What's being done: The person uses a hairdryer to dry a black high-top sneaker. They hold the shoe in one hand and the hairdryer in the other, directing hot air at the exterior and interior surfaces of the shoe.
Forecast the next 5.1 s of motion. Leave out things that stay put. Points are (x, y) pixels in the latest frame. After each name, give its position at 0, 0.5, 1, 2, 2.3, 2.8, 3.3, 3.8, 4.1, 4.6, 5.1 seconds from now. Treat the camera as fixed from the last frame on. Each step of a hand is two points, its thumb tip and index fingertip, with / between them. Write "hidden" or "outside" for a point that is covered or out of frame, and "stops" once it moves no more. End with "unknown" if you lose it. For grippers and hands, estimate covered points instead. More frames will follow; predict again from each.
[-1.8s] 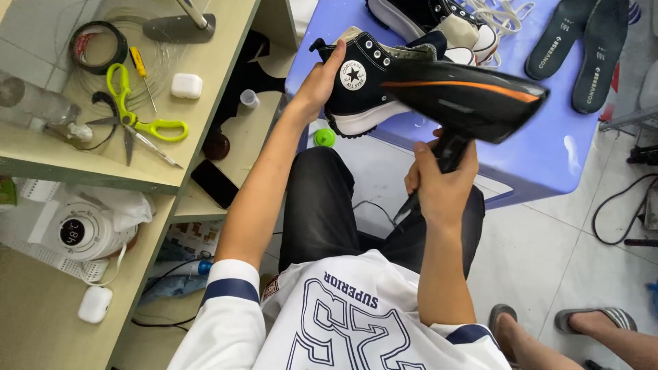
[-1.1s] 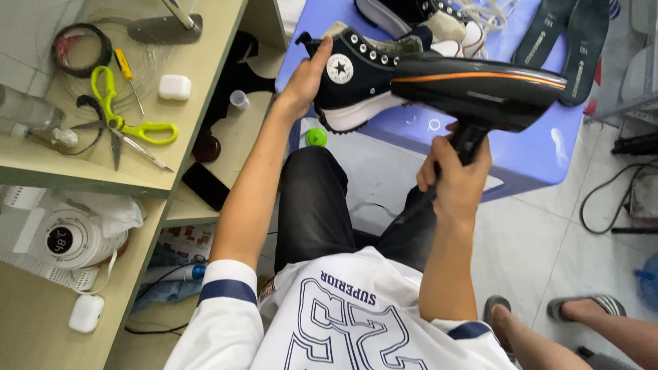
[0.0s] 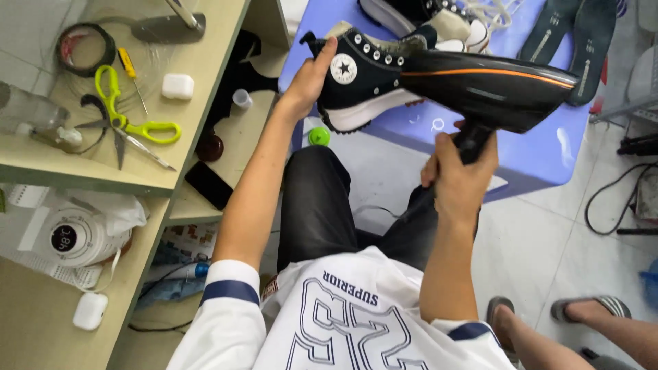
black hairdryer with orange stripe: (485, 95) (459, 96) (466, 90) (462, 95) (469, 93) (471, 98) (465, 100) (456, 102) (449, 96) (483, 114) (493, 123)
black high-top sneaker: (372, 76) (372, 79) (367, 78) (369, 78) (370, 77) (373, 77) (370, 76) (368, 88) (368, 83) (381, 93) (383, 99)
left hand: (334, 40)/(334, 43) (335, 41)/(337, 43) (337, 40)/(345, 49) (334, 39)/(337, 44) (335, 38)/(343, 44) (337, 40)/(354, 62) (326, 32)/(329, 31) (330, 44)/(336, 49) (326, 38)/(339, 43) (353, 57)/(335, 80) (348, 120)/(355, 121)
right hand: (442, 134)/(454, 130) (414, 134)/(426, 142) (422, 133)/(437, 130) (419, 135)/(431, 134) (422, 134)/(437, 128) (423, 136)/(438, 130) (421, 139)/(435, 131) (411, 144)/(426, 139) (408, 137)/(421, 145) (442, 153)/(454, 148) (447, 164)/(463, 153)

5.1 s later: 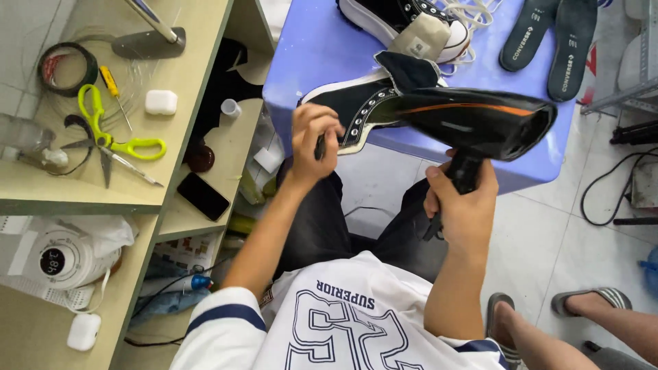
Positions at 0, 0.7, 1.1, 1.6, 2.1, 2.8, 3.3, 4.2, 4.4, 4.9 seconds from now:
black hairdryer with orange stripe: (475, 125) (421, 110) (514, 107) (480, 125) (438, 119) (462, 112) (474, 122) (474, 121) (479, 120) (465, 121)
black high-top sneaker: (365, 105) (344, 113) (361, 107) (365, 94) (355, 79) (340, 64) (339, 65) (331, 83) stops
left hand: (332, 126)/(338, 127) (341, 148)/(303, 114) (345, 153)/(320, 112) (321, 80)/(322, 55) (309, 59)/(307, 81) (350, 87)/(344, 67) (380, 77)/(361, 82) (388, 43)/(368, 43) (389, 45)/(370, 47) (391, 37)/(364, 51)
right hand: (431, 167)/(447, 156) (404, 164)/(415, 145) (473, 148)/(485, 140) (430, 165)/(450, 155) (402, 159)/(418, 156) (417, 151)/(434, 145) (431, 159)/(446, 152) (431, 154)/(444, 141) (433, 151)/(445, 141) (429, 153)/(439, 145)

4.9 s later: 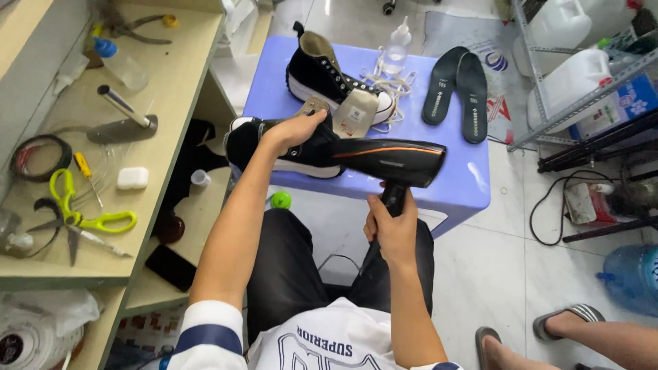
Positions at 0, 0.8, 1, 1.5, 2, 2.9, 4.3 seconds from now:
black hairdryer with orange stripe: (393, 164) (390, 164) (393, 165) (396, 164) (396, 166) (384, 186) (383, 183)
black high-top sneaker: (288, 147) (286, 146) (285, 147) (278, 147) (285, 147) (276, 158) (298, 165)
left hand: (328, 109)/(311, 121) (311, 120)/(304, 140) (311, 126)/(301, 148) (339, 116)/(316, 145) (295, 128)/(306, 145) (268, 165)/(269, 157) (259, 147)/(263, 166)
right hand: (371, 193)/(378, 186) (363, 196)/(372, 185) (364, 196)/(374, 187) (377, 196)/(382, 190) (369, 199)/(379, 192) (362, 221)/(366, 212) (355, 216)/(363, 226)

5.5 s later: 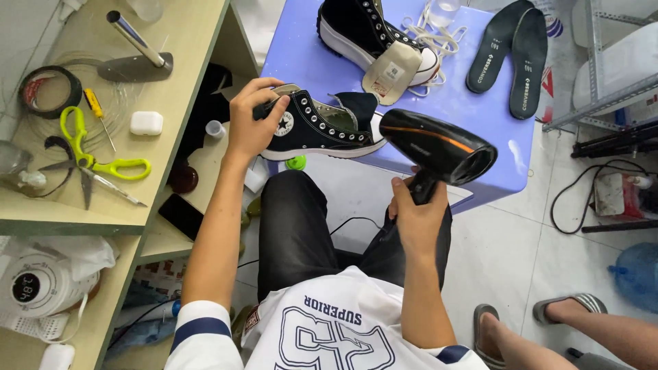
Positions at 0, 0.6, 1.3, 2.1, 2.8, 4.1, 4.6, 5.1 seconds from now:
black hairdryer with orange stripe: (437, 148) (454, 161) (439, 167) (406, 156) (424, 154) (424, 156) (432, 157) (434, 157)
black high-top sneaker: (319, 125) (303, 108) (307, 109) stops
left hand: (288, 94)/(283, 106) (367, 117)/(338, 120) (334, 106)/(331, 89) (271, 98)/(307, 80) (290, 94)/(316, 85) (306, 103)/(328, 90) (323, 106)/(325, 89) (322, 101)/(329, 106)
right hand: (398, 180)/(411, 169) (410, 186)/(422, 175) (401, 198)/(405, 184) (374, 186)/(373, 188) (387, 188)/(388, 182) (385, 188)/(393, 179) (392, 188)/(402, 177) (396, 193)/(405, 181)

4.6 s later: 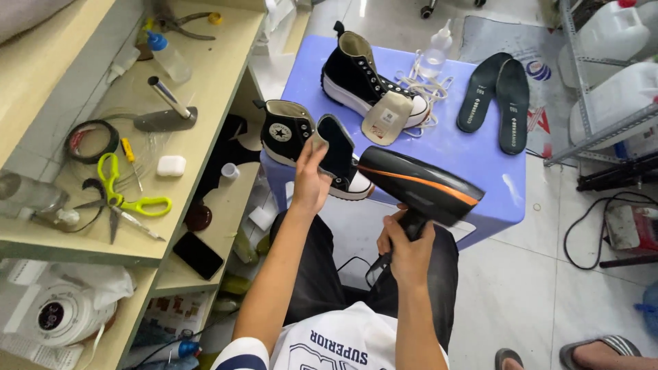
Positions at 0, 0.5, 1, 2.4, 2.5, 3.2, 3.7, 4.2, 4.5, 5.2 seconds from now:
black hairdryer with orange stripe: (422, 188) (423, 188) (428, 192) (417, 190) (417, 191) (402, 197) (412, 196) (404, 191) (413, 183) (395, 175)
black high-top sneaker: (311, 151) (311, 152) (311, 153) (309, 153) (312, 154) (315, 154) (309, 158) (327, 154) (332, 147) (325, 149)
left hand: (324, 146)/(326, 133) (323, 142)/(330, 146) (307, 138)/(316, 141) (297, 147)/(294, 138) (314, 130)/(318, 126) (296, 135)/(303, 143) (294, 110)/(285, 96) (296, 125)/(293, 136) (295, 118)/(308, 121) (277, 136)/(298, 134)
right hand: (387, 217)/(396, 206) (390, 222)/(399, 210) (395, 223)/(400, 214) (394, 224)/(398, 212) (392, 225)/(397, 214) (380, 232)/(387, 213) (383, 224)/(387, 233) (377, 222)/(381, 213) (380, 211)/(385, 229) (368, 208)/(370, 203)

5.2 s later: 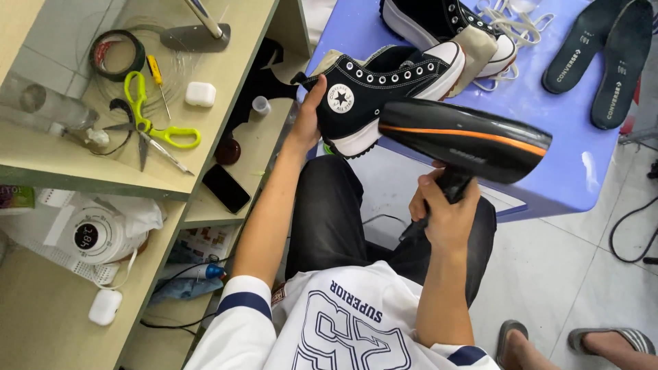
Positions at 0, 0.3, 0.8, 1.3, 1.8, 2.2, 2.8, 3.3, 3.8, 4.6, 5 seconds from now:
black hairdryer with orange stripe: (465, 142) (451, 146) (490, 145) (453, 147) (493, 150) (504, 152) (469, 132) (596, 150) (509, 162) (483, 196) (517, 192)
black high-top sneaker: (378, 95) (382, 102) (382, 100) (383, 95) (409, 105) (403, 122) (395, 126) (407, 121) (395, 118) (397, 130) (409, 117)
left hand: (324, 72)/(348, 72) (330, 83)/(343, 81) (317, 80)/(340, 77) (320, 85)/(337, 82) (368, 141)/(380, 114) (395, 178)/(417, 178) (400, 181)/(411, 181) (367, 135)/(382, 129) (346, 157)/(326, 127) (358, 140)/(373, 147) (390, 183)/(347, 138)
right hand: (422, 175)/(426, 171) (414, 180)/(418, 178) (440, 175)/(447, 169) (424, 176)/(433, 163) (454, 188)/(465, 175) (471, 203)/(477, 191) (461, 199)/(469, 177) (531, 215)/(569, 205) (472, 207)/(494, 177) (458, 232)/(480, 204) (470, 226)/(482, 214)

